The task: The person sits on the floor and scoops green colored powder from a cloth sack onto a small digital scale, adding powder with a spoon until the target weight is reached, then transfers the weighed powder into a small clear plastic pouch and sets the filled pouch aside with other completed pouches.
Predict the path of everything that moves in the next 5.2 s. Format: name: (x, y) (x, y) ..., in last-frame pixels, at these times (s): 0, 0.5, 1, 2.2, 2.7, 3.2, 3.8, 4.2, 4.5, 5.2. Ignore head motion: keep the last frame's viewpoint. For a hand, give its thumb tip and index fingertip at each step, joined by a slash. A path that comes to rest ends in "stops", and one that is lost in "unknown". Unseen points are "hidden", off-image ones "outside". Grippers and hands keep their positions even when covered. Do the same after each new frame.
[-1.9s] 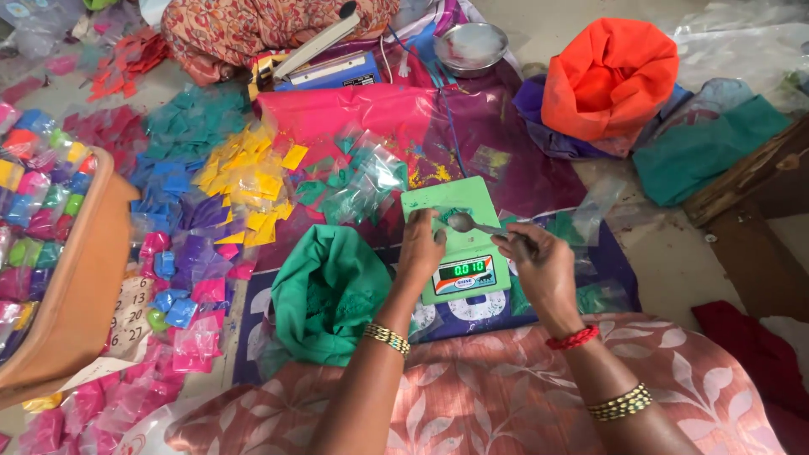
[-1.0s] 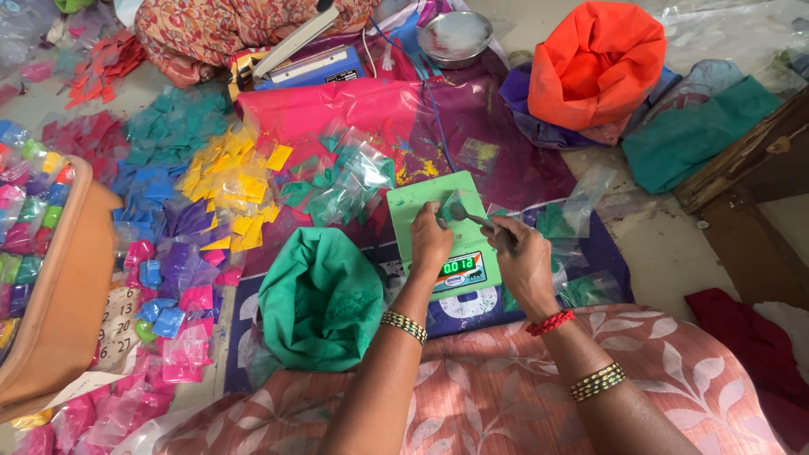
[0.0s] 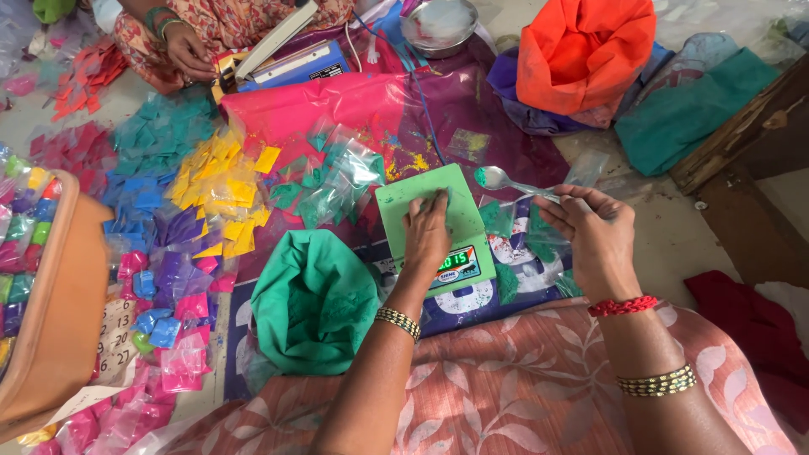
metal spoon: (521, 187) (522, 183) (528, 177) (534, 176) (537, 175) (548, 169) (553, 169) (551, 176) (546, 177) (536, 185)
clear pouch of green powder: (436, 202) (438, 204) (438, 205) (309, 167) hidden hidden hidden hidden hidden hidden
clear pouch of green powder: hidden hidden (397, 323) (397, 323) (395, 316) (393, 265) (436, 210) (433, 211) (433, 211) (430, 204)
left hand: (441, 228)/(444, 191) (442, 229)/(444, 192) (404, 241)/(405, 217) (303, 165)/(296, 167) (394, 302)/(390, 286) (383, 256)/(379, 254) (444, 227)/(430, 214) (370, 283)/(362, 278) (376, 281)/(368, 276) (449, 234)/(434, 214)
right hand: (568, 196)/(559, 194) (571, 191)/(561, 190) (579, 192)/(571, 186) (581, 186)/(575, 183) (584, 186)/(578, 183) (596, 180)/(589, 175) (603, 182)/(594, 178) (598, 187)/(590, 183) (594, 187)/(586, 184) (586, 192)/(577, 188)

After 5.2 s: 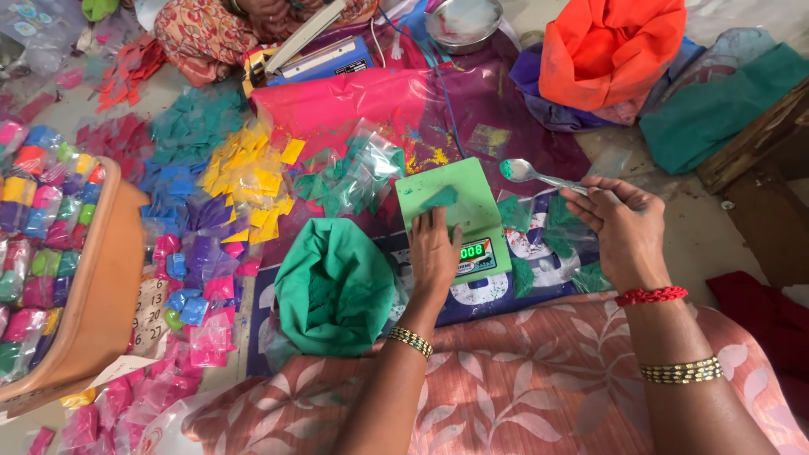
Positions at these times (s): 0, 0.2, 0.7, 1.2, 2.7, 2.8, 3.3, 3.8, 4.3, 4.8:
metal spoon: (546, 179) (541, 179) (540, 178) (553, 160) (586, 144) stops
clear pouch of green powder: (441, 198) (443, 196) (434, 202) (307, 159) hidden hidden hidden hidden hidden hidden
clear pouch of green powder: (514, 212) (514, 212) (514, 212) (514, 212) (523, 209) (529, 203) (459, 179) (449, 197) stops
left hand: (460, 228)/(445, 208) (452, 224)/(442, 208) (426, 200)/(425, 196) (312, 155)/(308, 156) (530, 193)/(531, 187) (531, 187)/(533, 181) (458, 155)/(463, 152) (513, 206)/(519, 198) (514, 211)/(507, 209) (520, 222)/(511, 213)
right hand: (597, 187)/(587, 183) (592, 187)/(582, 184) (589, 185)/(581, 183) (606, 171)/(598, 168) (644, 162)/(631, 156) stops

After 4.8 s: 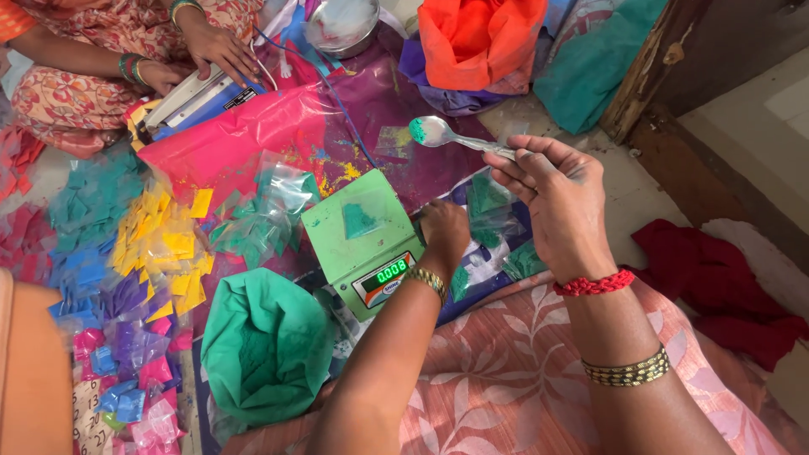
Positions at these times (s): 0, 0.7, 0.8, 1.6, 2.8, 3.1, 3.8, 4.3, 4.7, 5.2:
metal spoon: (468, 142) (466, 140) (464, 140) (471, 150) (456, 160) (454, 154) (469, 139) stops
clear pouch of green powder: (360, 219) (360, 219) (360, 219) (361, 214) (233, 224) (216, 227) hidden hidden hidden hidden
clear pouch of green powder: hidden (420, 219) (425, 220) (449, 216) (449, 216) (449, 216) (447, 205) (343, 189) (352, 215) (352, 215)
left hand: (454, 220)/(445, 212) (451, 227)/(445, 222) (459, 216)/(456, 214) (404, 201)/(371, 186) (263, 201)/(262, 199) (238, 188)/(233, 178) (456, 204)/(452, 200) (342, 190)/(330, 189) (481, 263)/(469, 246) (501, 281)/(495, 267)
right hand: (526, 150)/(514, 145) (522, 150)/(513, 143) (522, 149)/(513, 142) (523, 157)/(514, 152) (509, 165)/(501, 161) (507, 157)/(499, 155) (525, 147)/(516, 142) stops

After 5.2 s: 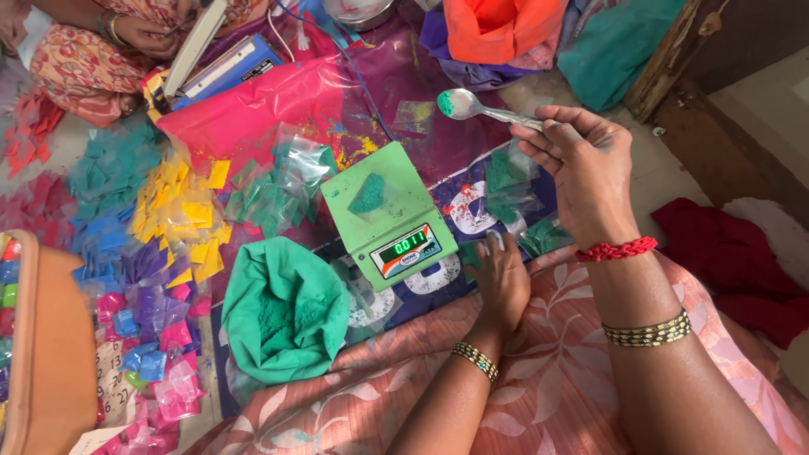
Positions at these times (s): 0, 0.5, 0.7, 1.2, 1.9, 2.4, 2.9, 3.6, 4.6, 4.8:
metal spoon: (493, 112) (491, 126) (467, 147) (332, 235) (407, 220) (413, 195) (432, 199) (412, 187) stops
left hand: (512, 258)/(505, 244) (495, 306)/(498, 288) (419, 339)/(414, 314) (291, 312)/(270, 301) (295, 313)/(275, 303) (347, 244)/(333, 226) (376, 198)/(366, 182) (382, 200)/(374, 185) (369, 220)/(361, 204) (353, 256)/(344, 240)
right hand: (552, 120)/(541, 115) (543, 129)/(535, 125) (517, 148)/(510, 144) (371, 237)/(365, 230) (444, 225)/(438, 220) (441, 193)/(434, 191) (461, 194)/(455, 191) (436, 193)/(430, 188) (442, 194)/(436, 190) (444, 195)/(438, 190)

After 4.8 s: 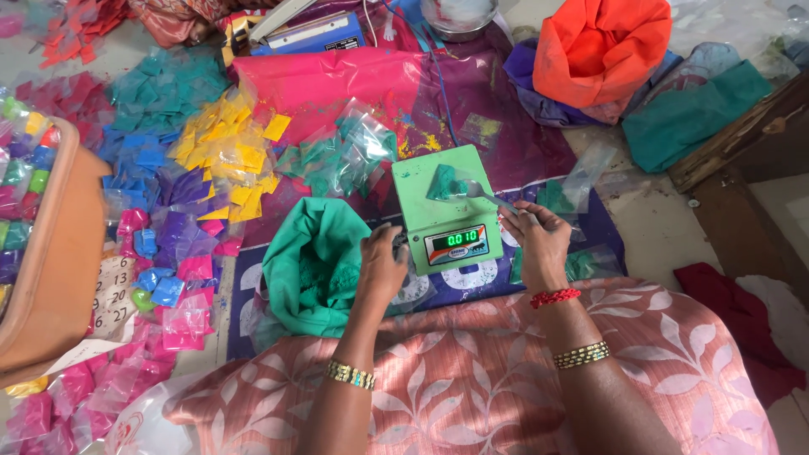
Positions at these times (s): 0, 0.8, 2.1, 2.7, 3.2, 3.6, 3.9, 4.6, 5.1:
metal spoon: (496, 200) (497, 200) (499, 200) (507, 204) (566, 171) (562, 161) (566, 163) (610, 148) (632, 147)
clear pouch of green powder: (444, 183) (444, 183) (444, 183) (444, 183) (444, 183) (437, 178) (415, 166) hidden hidden
left hand: (405, 247)/(400, 229) (391, 258)/(384, 240) (436, 242)/(427, 220) (397, 275)/(391, 260) (426, 249)/(417, 235) (478, 191)/(457, 168) (429, 168)/(429, 169) (400, 151)/(395, 144) (548, 274)/(546, 263)
right hand: (522, 212)/(516, 206) (530, 214)/(523, 208) (526, 214)/(520, 208) (536, 219)/(531, 211) (606, 194)/(601, 185) (608, 186)/(603, 176) (609, 184)/(603, 177) (658, 176)/(650, 165) (675, 178)/(667, 167)

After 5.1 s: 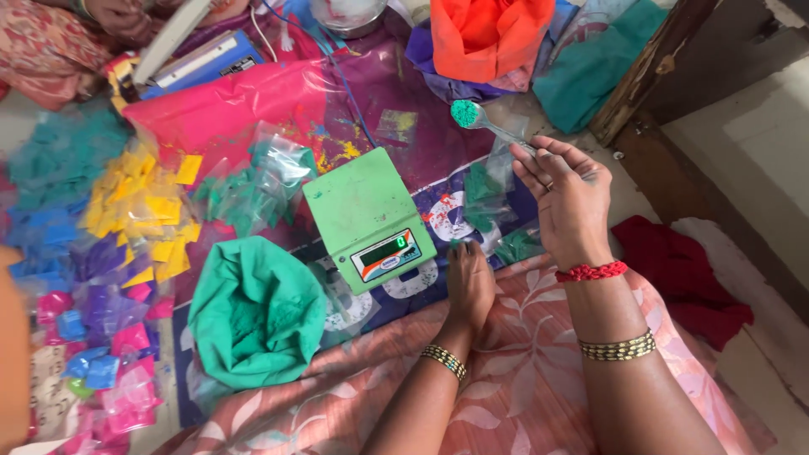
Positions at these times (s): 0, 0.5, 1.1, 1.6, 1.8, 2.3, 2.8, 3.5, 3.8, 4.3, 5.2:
metal spoon: (498, 130) (492, 132) (419, 191) (253, 323) (303, 267) (418, 206) (414, 193) (406, 192) (404, 195) (417, 190) (421, 189)
clear pouch of green powder: (463, 250) (370, 187) (361, 176) (361, 176) (361, 176) (361, 176) (377, 178) (379, 175) (382, 177) (379, 177) (376, 176)
left hand: (477, 260)/(473, 250) (374, 194)/(371, 190) (318, 297)/(306, 288) (191, 332)/(191, 326) (206, 329)/(204, 321) (334, 217)/(329, 209) (368, 189)/(364, 176) (372, 196)/(368, 171) (371, 195)/(369, 172) (362, 198)/(359, 177) (353, 234)/(345, 216)
right hand: (541, 152)/(535, 143) (537, 153)/(532, 142) (468, 201)/(460, 194) (265, 320)/(245, 308) (348, 258)/(330, 258) (451, 202)/(443, 201) (440, 198)/(435, 194) (429, 199)/(423, 192) (430, 200)/(425, 196) (449, 199)/(444, 193) (448, 196)/(442, 190)

